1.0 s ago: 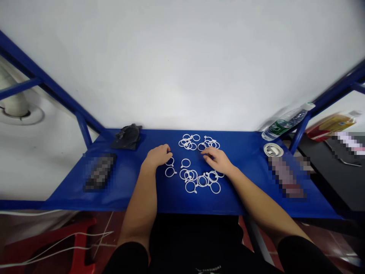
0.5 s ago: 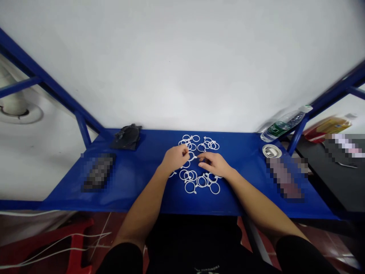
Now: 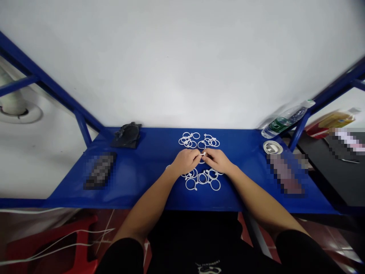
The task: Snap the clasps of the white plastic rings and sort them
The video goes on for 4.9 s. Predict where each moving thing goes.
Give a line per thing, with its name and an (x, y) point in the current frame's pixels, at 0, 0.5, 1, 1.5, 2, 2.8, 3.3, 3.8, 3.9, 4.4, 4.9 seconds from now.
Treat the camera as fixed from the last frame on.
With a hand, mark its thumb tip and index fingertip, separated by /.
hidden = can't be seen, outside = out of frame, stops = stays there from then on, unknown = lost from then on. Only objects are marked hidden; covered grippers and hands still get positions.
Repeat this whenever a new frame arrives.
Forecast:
white plastic ring: (201, 158) (203, 161) (205, 144) (207, 141) hidden hidden hidden hidden hidden hidden hidden
white plastic ring: (186, 161) (186, 161) (186, 161) (186, 161) (187, 161) (197, 151) (203, 154) (205, 152) (205, 152) (206, 154) (193, 144)
left hand: (199, 155)/(197, 160) (203, 160)/(199, 164) (194, 148)/(194, 144) (193, 159)/(191, 155) (186, 156)/(186, 159) (193, 148)/(197, 146) (202, 153)/(201, 155) (203, 154)/(203, 157) (202, 153)/(202, 157) (204, 157)/(205, 158) (190, 146)/(190, 145)
right hand: (203, 157)/(203, 158) (207, 160)/(204, 163) (209, 149)/(203, 143) (206, 147)/(204, 139) (207, 148)/(205, 143) (199, 161)/(200, 150) (205, 152)/(203, 152) (210, 153)/(202, 154) (210, 153)/(202, 154) (210, 152)/(201, 153) (208, 150)/(203, 144)

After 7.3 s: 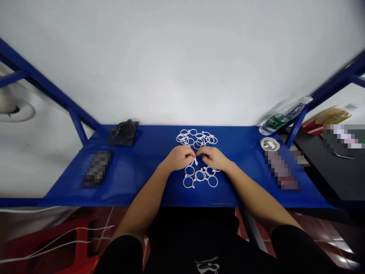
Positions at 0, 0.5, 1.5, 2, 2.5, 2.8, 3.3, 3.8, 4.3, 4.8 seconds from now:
white plastic ring: (196, 160) (199, 155) (201, 154) (185, 141) hidden hidden hidden hidden hidden hidden
white plastic ring: (191, 161) (198, 163) (198, 163) (198, 163) (202, 156) (202, 157) (200, 153) (201, 151) (199, 153) (202, 155)
left hand: (190, 156)/(195, 158) (194, 150)/(199, 151) (200, 153)/(196, 156) (186, 143)/(185, 139) (173, 164)/(172, 158) (175, 167)/(174, 158) (181, 161)/(179, 154) (199, 154)/(199, 154) (197, 152)/(197, 153) (201, 156)/(200, 157)
right hand: (205, 157)/(196, 157) (200, 156)/(196, 155) (206, 153)/(202, 157) (202, 158)/(195, 157) (202, 157)/(206, 159) (202, 156)/(201, 153) (204, 151)/(200, 148) (203, 148)/(200, 149) (201, 151)/(199, 147) (205, 153)/(203, 157)

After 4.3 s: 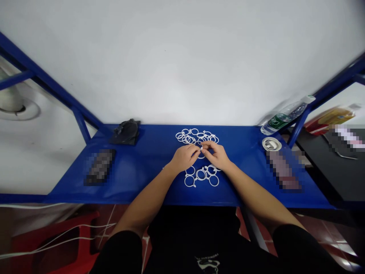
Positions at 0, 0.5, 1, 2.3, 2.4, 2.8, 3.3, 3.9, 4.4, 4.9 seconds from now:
white plastic ring: (201, 152) (203, 154) (199, 145) hidden hidden hidden hidden hidden hidden hidden
white plastic ring: (169, 173) (169, 173) (169, 173) (191, 151) (201, 149) (208, 149) (204, 149) stops
left hand: (199, 151)/(199, 153) (203, 156)/(202, 157) (187, 145)/(188, 138) (190, 146)/(191, 147) (198, 144)/(200, 145) (204, 151)/(204, 151) (200, 148)/(200, 151) (203, 150)/(201, 153) stops
right hand: (203, 150)/(201, 146) (207, 152)/(205, 157) (202, 151)/(197, 144) (199, 153)/(196, 147) (203, 148)/(197, 149) (204, 146)/(202, 145) (204, 150)/(199, 144) (209, 152)/(204, 153) stops

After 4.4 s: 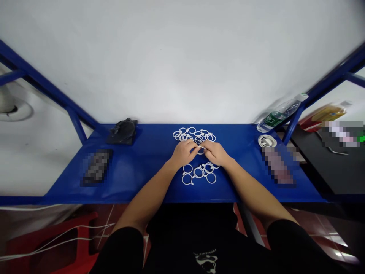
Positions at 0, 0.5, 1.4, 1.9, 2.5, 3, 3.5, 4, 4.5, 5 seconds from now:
white plastic ring: (201, 149) (201, 147) (186, 137) hidden hidden hidden hidden hidden hidden hidden
white plastic ring: (198, 173) (198, 173) (198, 173) (198, 161) (197, 146) (198, 148) (197, 148) (198, 148) (199, 148) (201, 149)
left hand: (199, 147)/(197, 150) (201, 148)/(199, 150) (193, 142)/(189, 138) (194, 144)/(192, 144) (197, 146)/(197, 147) (197, 146)/(196, 148) (196, 145)/(195, 147) (198, 146)/(197, 148) (198, 146)/(198, 147) (199, 149)/(200, 147)
right hand: (205, 150)/(199, 149) (206, 150)/(200, 150) (193, 161)/(194, 157) (196, 160)/(198, 161) (200, 147)/(202, 146) (266, 130)/(287, 132) (260, 129)/(282, 132) (220, 132)/(227, 121) (199, 151)/(198, 148) (201, 152)/(205, 155)

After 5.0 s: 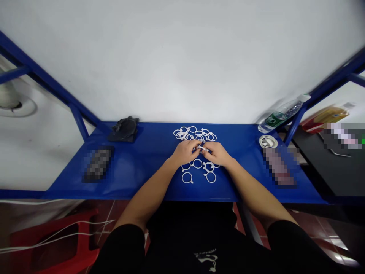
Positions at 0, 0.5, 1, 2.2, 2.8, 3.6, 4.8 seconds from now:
white plastic ring: (201, 148) (203, 149) (192, 139) hidden hidden hidden hidden
white plastic ring: (197, 164) (197, 164) (197, 164) (197, 147) (197, 147) (190, 147) hidden
white plastic ring: (186, 165) (186, 165) (186, 165) (186, 165) (186, 165) (186, 165) (191, 152)
left hand: (200, 149)/(201, 147) (200, 148)/(199, 150) (191, 138)/(190, 140) (196, 147)/(200, 145) (192, 146)/(200, 146) (194, 146)/(195, 145) (189, 150)/(191, 152)
right hand: (202, 151)/(206, 154) (207, 152)/(206, 154) (204, 148)/(199, 140) (200, 148)/(200, 148) (201, 149)/(201, 150) (202, 144)/(202, 142) (201, 161)/(202, 154)

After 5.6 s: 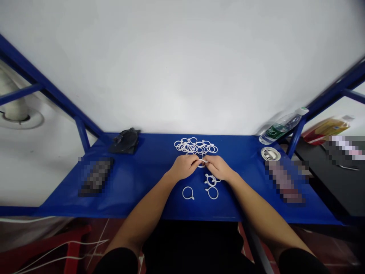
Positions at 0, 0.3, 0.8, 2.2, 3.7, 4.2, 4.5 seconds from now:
white plastic ring: (201, 162) (203, 160) (193, 157) (190, 156) (190, 156) hidden hidden
white plastic ring: (212, 181) (212, 181) (212, 181) (204, 165) (205, 164) (191, 151) hidden
left hand: (199, 160)/(197, 164) (200, 160)/(198, 165) (193, 155)/(193, 149) (200, 164)/(200, 165) (202, 165)/(201, 166) (189, 151)/(188, 144) (192, 154)/(192, 149)
right hand: (206, 162)/(203, 166) (207, 161)/(202, 163) (206, 175)/(204, 168) (203, 162)/(201, 161) (206, 162)/(202, 166) (200, 166)/(198, 162) (190, 199)/(185, 187)

